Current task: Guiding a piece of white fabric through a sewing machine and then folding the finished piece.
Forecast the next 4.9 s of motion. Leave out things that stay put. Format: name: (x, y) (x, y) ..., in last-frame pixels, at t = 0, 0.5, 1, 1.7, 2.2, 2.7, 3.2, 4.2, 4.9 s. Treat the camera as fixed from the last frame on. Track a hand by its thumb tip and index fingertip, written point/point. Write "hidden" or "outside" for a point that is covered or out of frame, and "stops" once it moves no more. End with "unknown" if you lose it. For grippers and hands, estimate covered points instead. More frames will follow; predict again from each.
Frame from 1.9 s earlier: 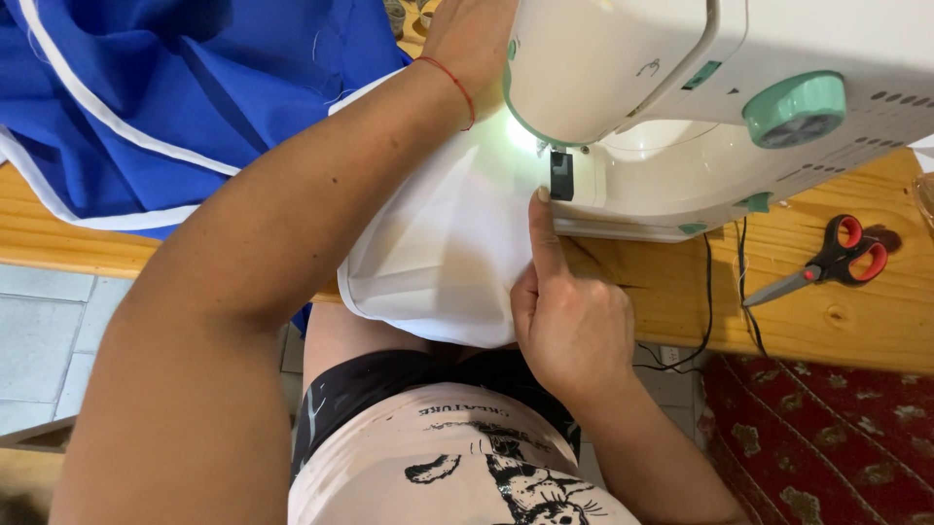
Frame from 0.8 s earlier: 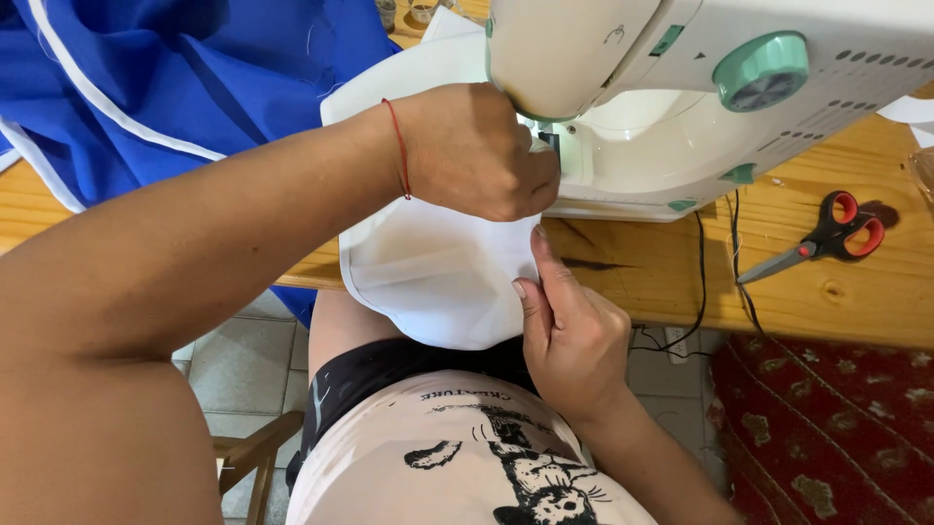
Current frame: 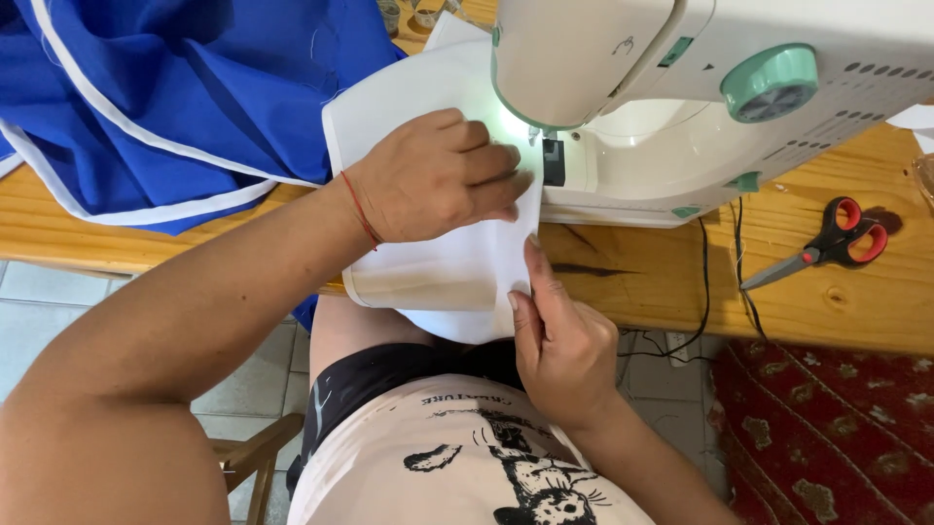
white fabric piece: (435, 200) (437, 203) (447, 215) (445, 209) (442, 204) (441, 200) (439, 196) stops
left hand: (525, 216)/(511, 183) (503, 239)/(513, 195) (490, 65)/(485, 69) (484, 69)/(487, 63) (483, 69)/(490, 62) (499, 41)/(505, 41) (513, 17)/(516, 27) (517, 164)/(503, 176) (505, 187)/(512, 185)
right hand: (524, 297)/(529, 249) (531, 292)/(545, 199) (538, 293)/(534, 198) (537, 286)/(536, 188) (534, 280)/(537, 180) (537, 268)/(537, 174) (531, 255)/(535, 167) (520, 277)/(550, 222) (523, 278)/(541, 205)

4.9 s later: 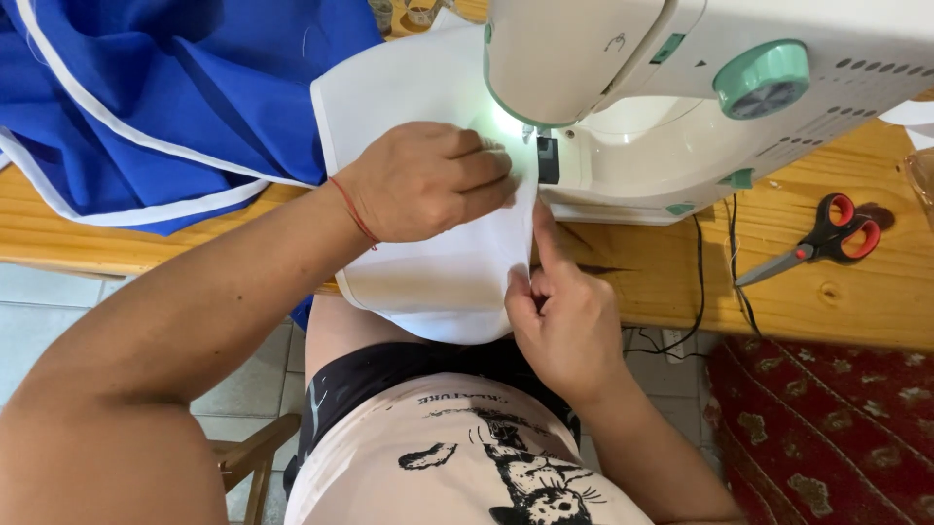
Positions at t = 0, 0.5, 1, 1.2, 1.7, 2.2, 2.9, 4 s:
left hand: (502, 184)/(509, 182) (512, 210)/(523, 178) (467, 90)/(482, 75) (477, 82)/(488, 67) (488, 77)/(481, 63) (481, 70)/(481, 60) (497, 51)/(487, 35) (510, 163)/(531, 168)
right hand: (520, 276)/(538, 202) (524, 284)/(540, 174) (521, 283)/(527, 179) (524, 286)/(527, 179) (528, 283)/(531, 176) (528, 269)/(533, 170) (524, 255)/(531, 160) (544, 263)/(517, 258)

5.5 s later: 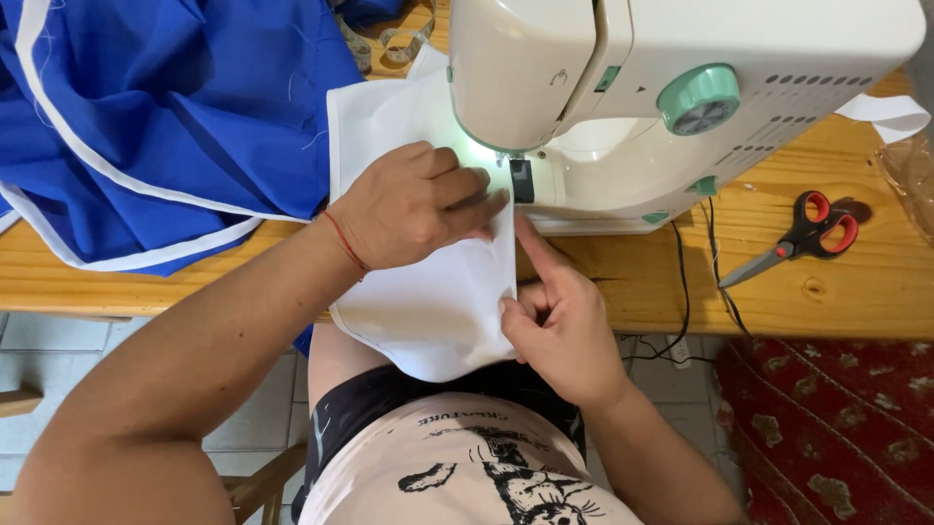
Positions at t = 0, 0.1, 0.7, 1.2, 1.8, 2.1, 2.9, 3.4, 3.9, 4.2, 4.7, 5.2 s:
left hand: (498, 236)/(483, 206) (493, 239)/(483, 208) (485, 239)/(504, 179) (475, 250)/(495, 196) (460, 107)/(464, 113) (464, 107)/(455, 104) (477, 92)/(451, 83) (481, 88)/(454, 66) (482, 84)/(455, 59) (486, 73)/(456, 61) (440, 165)/(431, 171) (460, 220)/(487, 207)
right hand: (509, 308)/(519, 219) (506, 312)/(514, 215) (510, 310)/(504, 218) (506, 307)/(507, 212) (508, 305)/(506, 204) (509, 306)/(505, 205) (510, 292)/(509, 195) (511, 284)/(510, 192) (508, 273)/(508, 185) (508, 268)/(506, 180) (547, 259)/(527, 244) (540, 265)/(519, 290)

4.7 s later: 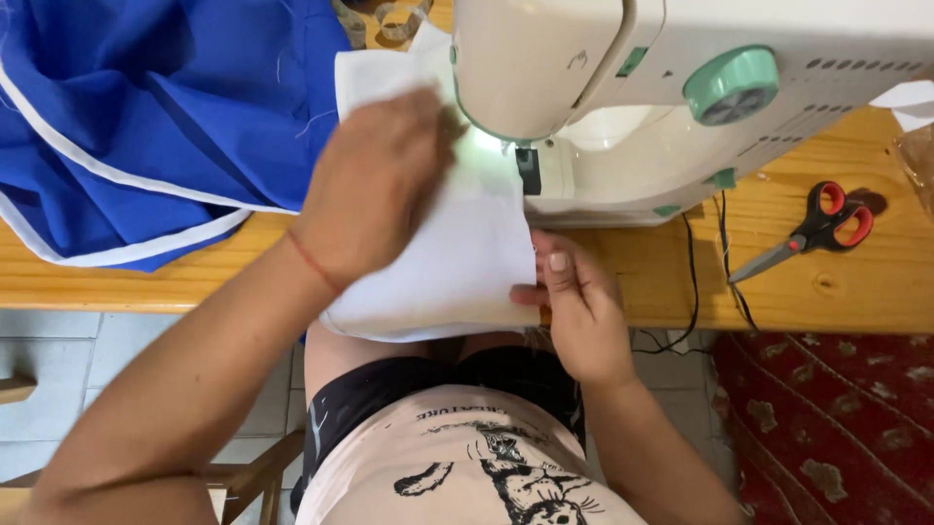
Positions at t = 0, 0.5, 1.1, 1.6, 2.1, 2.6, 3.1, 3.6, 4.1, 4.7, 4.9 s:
white fabric piece: (435, 204) (434, 203) (429, 210) (429, 214) (427, 214) (428, 214) (424, 212) (429, 216) (428, 215) (436, 225) (435, 224)
left hand: (445, 154)/(434, 160) (465, 213)/(494, 199) (481, 186)/(506, 189) (502, 183)/(479, 207) (511, 223)/(496, 220) (510, 227)/(495, 200) (493, 237)/(483, 213) (449, 109)/(463, 110) (456, 118)/(447, 130) (508, 192)/(505, 181) (527, 196)/(504, 187)
right hand: (556, 253)/(533, 237) (548, 259)/(525, 284) (515, 302)/(507, 285) (514, 305)/(509, 289) (499, 312)/(499, 286) (502, 315)/(519, 266) (500, 313)/(510, 217) (500, 313)/(518, 206) (508, 312)/(510, 202) (526, 312)/(540, 212) (521, 310)/(535, 215)

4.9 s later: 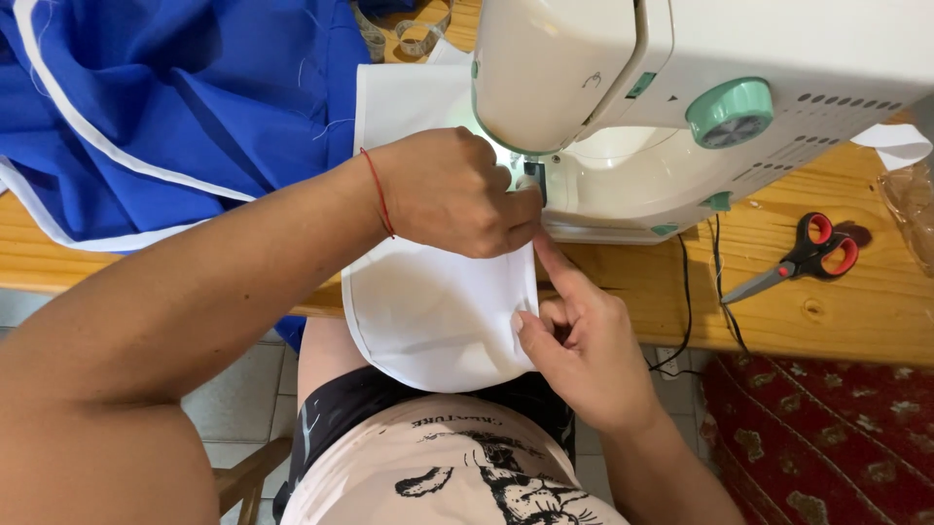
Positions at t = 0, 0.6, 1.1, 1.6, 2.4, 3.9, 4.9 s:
left hand: (532, 207)/(510, 198) (505, 237)/(510, 206) (500, 249)/(515, 201) (491, 252)/(521, 188) (450, 251)/(518, 181) (506, 188)/(490, 208) (468, 247)/(516, 192)
right hand: (521, 316)/(539, 226) (510, 317)/(522, 228) (516, 319)/(530, 223) (517, 320)/(516, 223) (516, 312)/(518, 224) (508, 305)/(529, 227) (507, 303)/(516, 231)

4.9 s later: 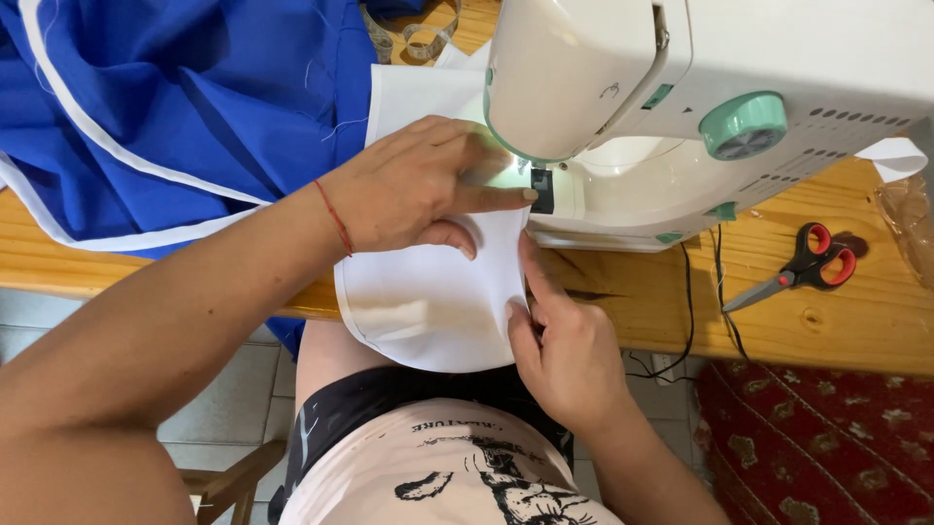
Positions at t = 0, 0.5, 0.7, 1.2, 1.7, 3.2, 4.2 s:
left hand: (475, 251)/(525, 198) (452, 264)/(528, 193) (450, 263)/(529, 191) (451, 264)/(526, 184) (481, 255)/(506, 196) (459, 271)/(517, 187) (495, 182)/(525, 184)

